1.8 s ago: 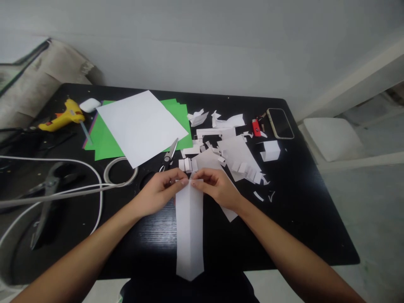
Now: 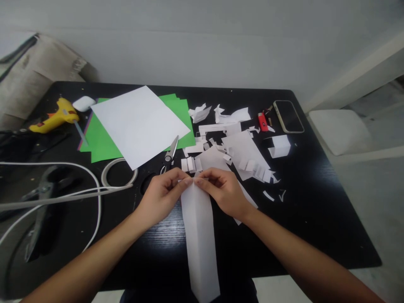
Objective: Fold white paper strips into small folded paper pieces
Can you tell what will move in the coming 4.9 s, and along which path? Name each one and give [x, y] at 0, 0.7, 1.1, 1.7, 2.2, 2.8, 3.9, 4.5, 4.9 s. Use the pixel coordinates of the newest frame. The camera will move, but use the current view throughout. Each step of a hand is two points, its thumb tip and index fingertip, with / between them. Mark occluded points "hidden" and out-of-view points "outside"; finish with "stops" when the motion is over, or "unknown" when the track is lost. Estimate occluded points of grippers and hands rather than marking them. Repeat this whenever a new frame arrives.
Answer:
white paper strip: [200, 238] [197, 237] [197, 239] [198, 240] [184, 226] [194, 232] [194, 222] [195, 226] [197, 230]
left hand: [192, 179]/[191, 188] [190, 177]/[189, 185] [190, 177]/[189, 183] [189, 177]/[189, 181] [187, 173]/[187, 175] [189, 176]/[181, 190] [185, 172]/[177, 188] [185, 174]/[178, 192] [184, 175]/[178, 192]
right hand: [194, 181]/[195, 184] [193, 179]/[195, 181] [194, 178]/[196, 180] [195, 177]/[196, 180] [195, 179]/[198, 180] [196, 181]/[200, 185] [195, 179]/[205, 188] [198, 175]/[208, 188] [198, 174]/[210, 190]

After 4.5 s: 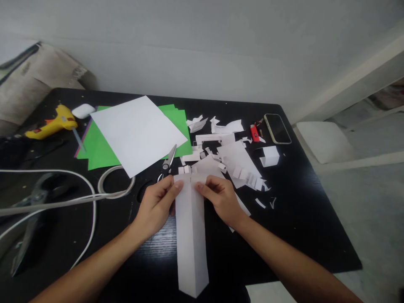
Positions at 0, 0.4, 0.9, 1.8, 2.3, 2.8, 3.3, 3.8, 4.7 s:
white paper strip: [191, 234] [193, 237] [194, 236] [196, 224] [197, 224] [196, 220] [193, 210] [191, 204] [191, 196]
left hand: [182, 183]/[175, 200] [182, 183]/[175, 199] [180, 181]/[175, 195] [181, 181]/[178, 194] [181, 179]/[179, 193] [186, 184]/[178, 200] stops

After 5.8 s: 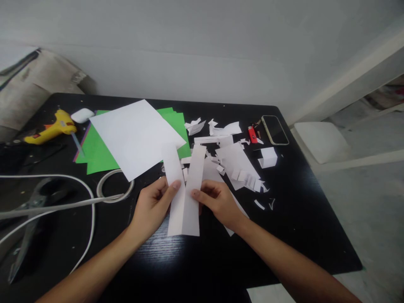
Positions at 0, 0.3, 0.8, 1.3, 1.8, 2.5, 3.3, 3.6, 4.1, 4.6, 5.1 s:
white paper strip: [183, 194] [183, 193] [181, 190] [180, 188] [178, 184] [178, 180] [179, 176] [179, 175] [179, 175] [169, 171] [182, 174]
left hand: [178, 182]/[177, 194] [181, 185]/[178, 199] [178, 183]/[176, 195] [180, 185]/[177, 199] [177, 184]/[175, 197] [176, 186]/[170, 204] [176, 190]/[173, 206] [176, 188]/[172, 205] [177, 187]/[174, 202] [167, 180]/[164, 195] [185, 190]/[181, 186]
right hand: [190, 192]/[194, 198] [192, 189]/[198, 199] [194, 186]/[196, 194] [192, 190]/[196, 199] [190, 195]/[190, 200] [192, 190]/[194, 198] [190, 193]/[194, 202] [190, 192]/[192, 200] [188, 195]/[195, 203] [191, 189]/[196, 199] [181, 211]/[183, 211]

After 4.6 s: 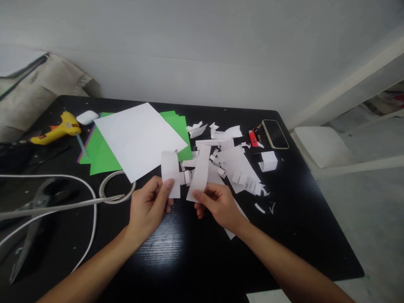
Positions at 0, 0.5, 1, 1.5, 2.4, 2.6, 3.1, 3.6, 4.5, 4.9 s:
white paper strip: [170, 173] [184, 176] [167, 166] [141, 158] [197, 220] [196, 229] [187, 238] [179, 234] [164, 242] [164, 245]
white paper strip: [200, 173] [199, 177] [188, 172] [165, 153] [160, 160] stops
left hand: [169, 182]/[166, 197] [186, 192]/[183, 188] [172, 179]/[167, 173] [156, 169]/[150, 168] [195, 225]/[184, 236] [184, 194]/[180, 217] [192, 202]/[194, 199] [184, 192]/[192, 207] [193, 205]/[196, 211] [195, 206]/[195, 212]
right hand: [192, 191]/[197, 201] [182, 213]/[184, 213] [203, 177]/[197, 187] [207, 176]/[199, 181] [200, 184]/[200, 193] [190, 202]/[191, 208] [184, 209]/[197, 219] [187, 203]/[208, 210] [193, 198]/[195, 199] [193, 198]/[195, 199]

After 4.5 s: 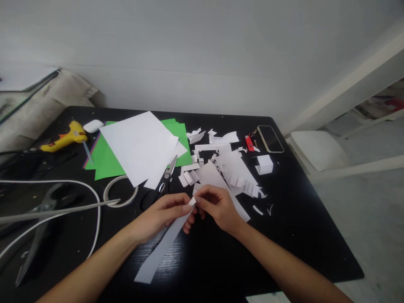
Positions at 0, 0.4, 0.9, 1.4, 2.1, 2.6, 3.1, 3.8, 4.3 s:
white paper strip: [166, 242] [166, 245] [165, 247] [166, 243] [166, 246] [166, 248] [162, 251] [164, 247] [163, 251]
left hand: [193, 206]/[196, 213] [195, 207]/[195, 214] [197, 206]/[193, 211] [195, 200]/[195, 203] [191, 196]/[192, 203] [193, 197]/[192, 205] [194, 200]/[190, 210] stops
right hand: [193, 199]/[195, 201] [193, 199]/[195, 201] [192, 200]/[194, 193] [191, 197]/[194, 194] [191, 199]/[191, 194] [193, 204]/[193, 198] [192, 207]/[194, 201] stops

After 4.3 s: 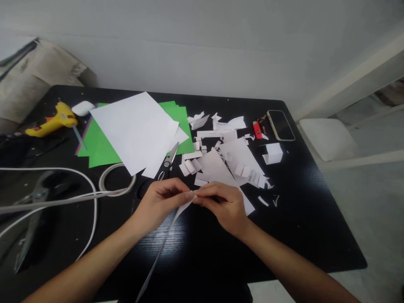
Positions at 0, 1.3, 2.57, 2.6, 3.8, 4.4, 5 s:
white paper strip: [162, 244] [173, 245] [170, 226] [170, 227] [174, 224] [179, 224] [179, 225]
left hand: [194, 194]/[191, 200] [194, 192]/[192, 200] [198, 195]/[191, 206] [197, 195]/[191, 206] [198, 197]/[191, 206] [199, 200]/[193, 210] [199, 202]/[193, 212]
right hand: [194, 201]/[195, 196] [195, 198]/[199, 202] [206, 179]/[206, 189] [206, 179]/[205, 190] [197, 193]/[199, 195] [197, 194]/[197, 186] [197, 195]/[197, 188]

